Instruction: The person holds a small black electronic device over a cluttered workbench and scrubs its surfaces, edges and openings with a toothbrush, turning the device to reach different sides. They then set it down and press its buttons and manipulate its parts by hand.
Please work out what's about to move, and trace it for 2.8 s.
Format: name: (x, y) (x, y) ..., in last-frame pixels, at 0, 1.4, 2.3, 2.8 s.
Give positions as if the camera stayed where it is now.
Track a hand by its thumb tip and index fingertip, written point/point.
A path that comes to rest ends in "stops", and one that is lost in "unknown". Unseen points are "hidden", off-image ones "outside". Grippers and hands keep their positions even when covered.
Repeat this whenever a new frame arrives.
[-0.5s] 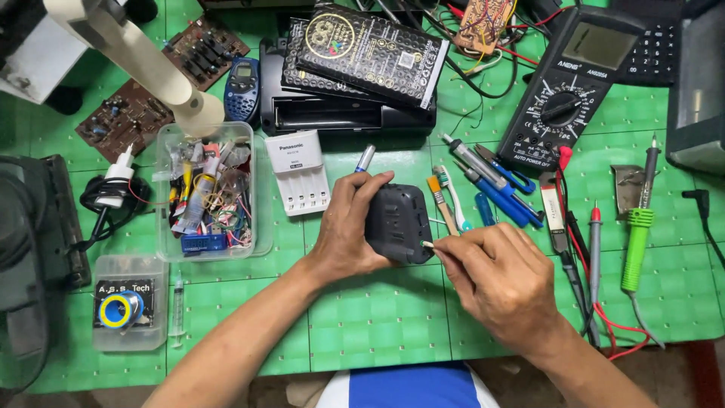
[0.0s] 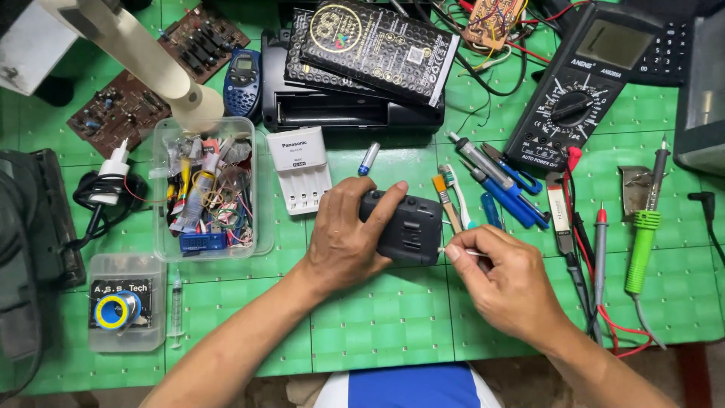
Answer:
thin white cotton swab: (462, 252) (439, 258) stops
left hand: (403, 232)/(399, 186) (386, 256)/(406, 191) (387, 254)/(406, 192) (389, 248)/(407, 195)
right hand: (453, 248)/(452, 255) (444, 267)/(443, 264) (442, 263)/(442, 262) (442, 263)/(436, 270)

